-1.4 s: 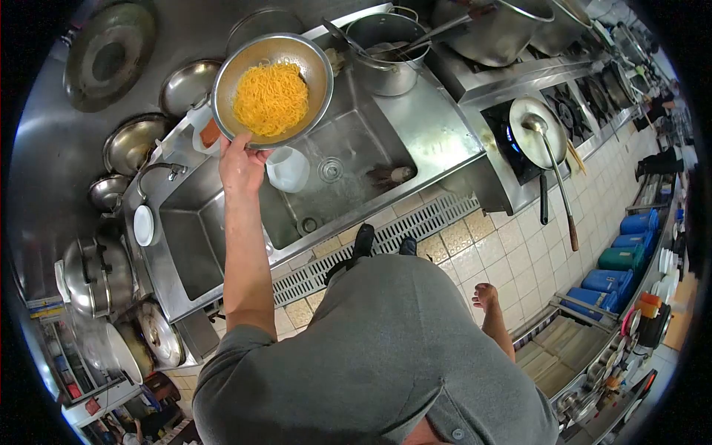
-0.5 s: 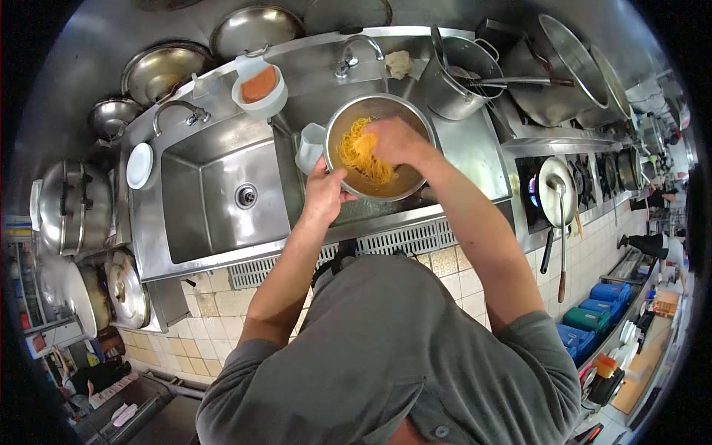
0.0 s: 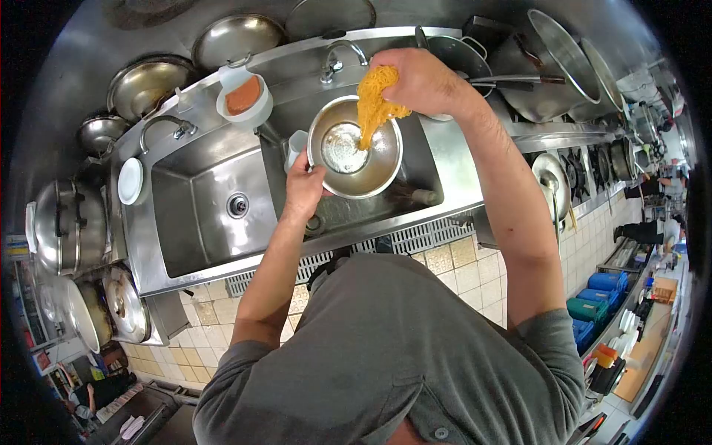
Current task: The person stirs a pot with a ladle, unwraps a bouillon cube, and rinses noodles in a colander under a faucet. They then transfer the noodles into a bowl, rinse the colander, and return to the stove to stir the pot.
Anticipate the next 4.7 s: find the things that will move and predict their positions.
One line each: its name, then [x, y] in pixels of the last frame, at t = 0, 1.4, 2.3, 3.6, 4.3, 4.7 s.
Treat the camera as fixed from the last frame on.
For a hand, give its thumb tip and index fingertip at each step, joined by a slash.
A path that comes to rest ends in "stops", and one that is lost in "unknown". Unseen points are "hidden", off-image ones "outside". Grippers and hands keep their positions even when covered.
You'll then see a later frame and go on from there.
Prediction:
stainless steel colander: [354, 147] [366, 153] [384, 145] [354, 122] [375, 141] [379, 142]
bunch of yellow noodles: [377, 102] [409, 78] [369, 162] [409, 104] [367, 157] [363, 162]
left hand: [325, 163]/[321, 140] [341, 167]/[335, 144] [364, 162]/[349, 131] [322, 144]/[332, 109] [353, 169]/[342, 144] [357, 171]/[353, 143]
right hand: [391, 87]/[376, 68] [425, 64]/[407, 49] [362, 168]/[381, 148] [416, 81]/[391, 82] [370, 146]/[366, 132] [356, 152]/[357, 132]

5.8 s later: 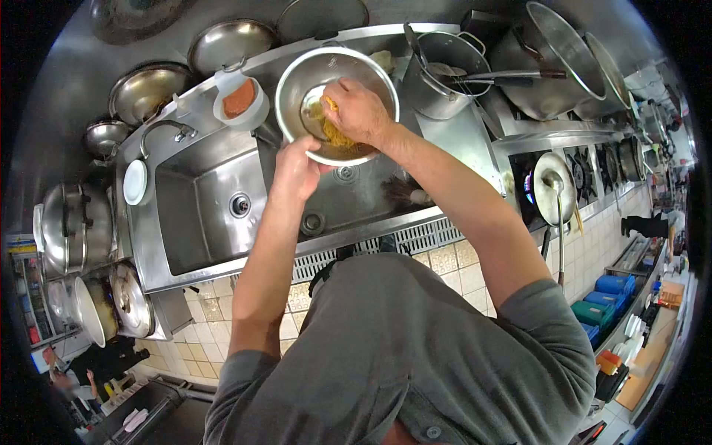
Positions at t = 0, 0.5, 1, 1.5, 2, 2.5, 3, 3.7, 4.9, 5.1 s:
stainless steel colander: [336, 106] [353, 118] [362, 79] [354, 64] [312, 161] [293, 148] [245, 184] [246, 183] [412, 236] [485, 299]
bunch of yellow noodles: [336, 125] [352, 142] [333, 93] [328, 140] [325, 179] [302, 158] [257, 188] [255, 188] [413, 248] [480, 309]
left hand: [318, 140]/[316, 119] [339, 157]/[343, 131] [345, 131]/[316, 77] [332, 124]/[306, 60] [304, 189]/[317, 171] [287, 182]/[299, 166] [244, 219]/[249, 201] [237, 217]/[243, 200] [387, 261]/[399, 245] [461, 316]/[470, 299]
right hand: [325, 103]/[331, 92] [343, 115]/[358, 94] [326, 102]/[333, 85] [316, 85]/[326, 62] [315, 153]/[315, 145] [351, 74]/[349, 74] [336, 74]/[336, 74] [360, 136]/[363, 140] [414, 401]/[412, 400] [429, 404]/[429, 405]

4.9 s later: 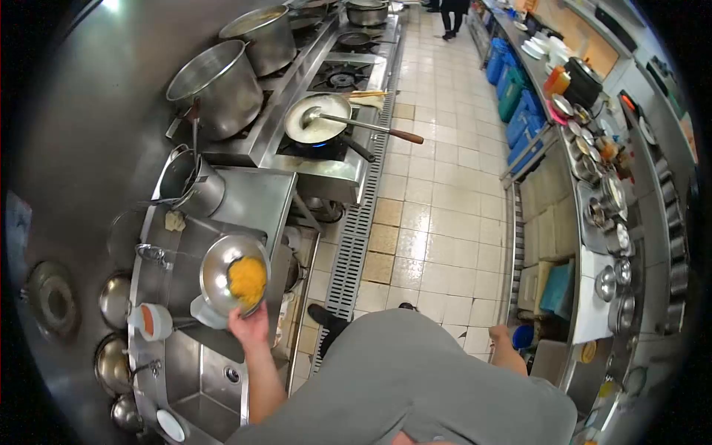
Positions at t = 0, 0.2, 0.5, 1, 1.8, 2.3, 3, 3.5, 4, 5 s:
stainless steel colander: [235, 276] [292, 242] [399, 168] [474, 96] [496, 51] [465, 18] outside [504, 33] [541, 28] [544, 73]
bunch of yellow noodles: [247, 279] [301, 249] [391, 188] [461, 118] [486, 66] [444, 34] [425, 6] [492, 43] [536, 46] [535, 50]
left hand: [239, 303]/[242, 288] [288, 273]/[295, 255] [392, 188]/[398, 177] [474, 104]/[477, 104] [493, 49]/[492, 49] [465, 20]/[455, 13] outside [503, 29]/[501, 30] [532, 21]/[537, 17] [541, 48]/[545, 56]
right hand: [489, 328]/[490, 329] [501, 314]/[504, 314] [542, 251]/[544, 250] [514, 318]/[514, 319] [525, 59]/[524, 52] [460, 22]/[456, 17] [447, 1]/outside [507, 32]/[505, 31] [538, 33]/[541, 32] [477, 93]/[472, 93]

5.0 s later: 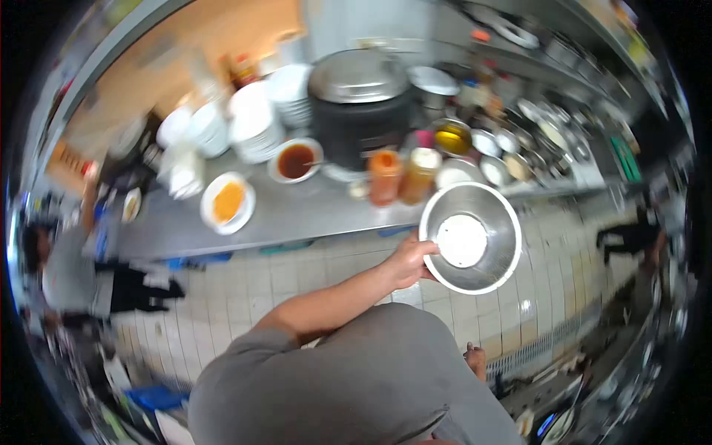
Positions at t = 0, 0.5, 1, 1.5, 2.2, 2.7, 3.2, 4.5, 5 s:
stainless steel colander: [469, 238] [525, 232] [595, 206] [595, 144] [577, 119] stops
pale lavender towel: hidden hidden hidden hidden [612, 87] [612, 87] [612, 87] [612, 87] [638, 108]
left hand: [436, 246]/[444, 233] [530, 223]/[530, 228] [599, 183]/[599, 191] [607, 143]/[603, 143] [597, 137]/[593, 135] [615, 149]/[610, 147] [602, 125]/[603, 128] [624, 133]/[621, 133] [629, 107]/[625, 105]
right hand: [469, 343]/[467, 348] [547, 312]/[542, 314] [557, 321]/[554, 325] [588, 273]/[588, 277] [612, 136]/[606, 137] [599, 130]/[599, 130] [606, 124]/[604, 123] [619, 113]/[617, 113] [640, 104]/[638, 105]

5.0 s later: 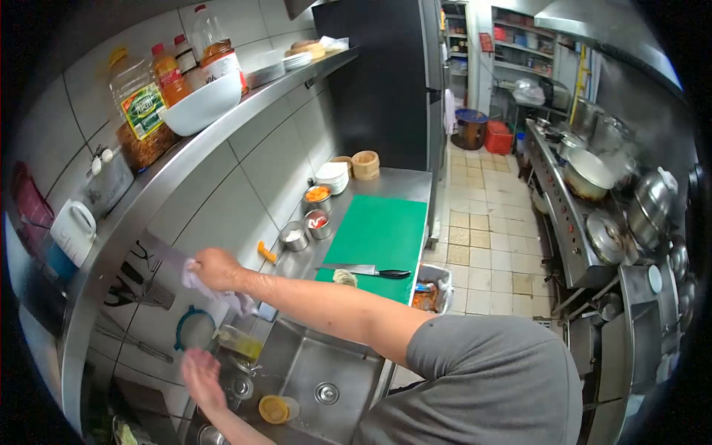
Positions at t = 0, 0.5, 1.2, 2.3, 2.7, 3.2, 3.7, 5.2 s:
pale lavender towel: [206, 280] [190, 304] [176, 303] [178, 432] hidden hidden hidden hidden
left hand: [189, 356]/[190, 347] [196, 295]/[194, 283] [192, 284]/[193, 277] unknown
right hand: [193, 267]/[200, 271] [167, 231]/[168, 233] [215, 289]/[207, 276] outside unknown

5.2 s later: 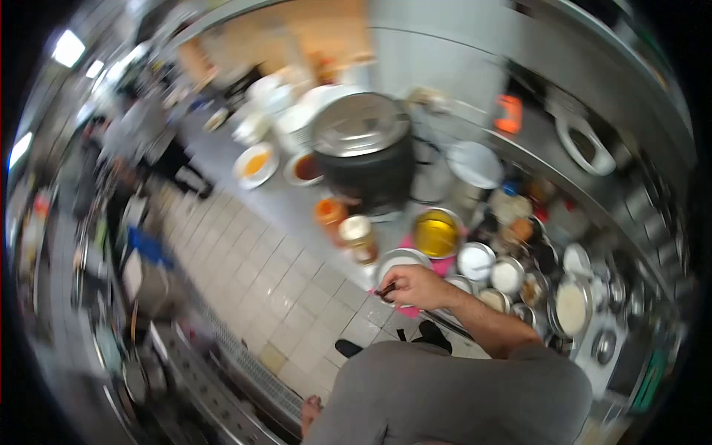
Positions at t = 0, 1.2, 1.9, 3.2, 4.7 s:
left hand: [309, 391]/[317, 388] outside [487, 419]/[489, 417] outside unknown
right hand: [390, 295]/[385, 288] [234, 322]/[233, 327] outside unknown

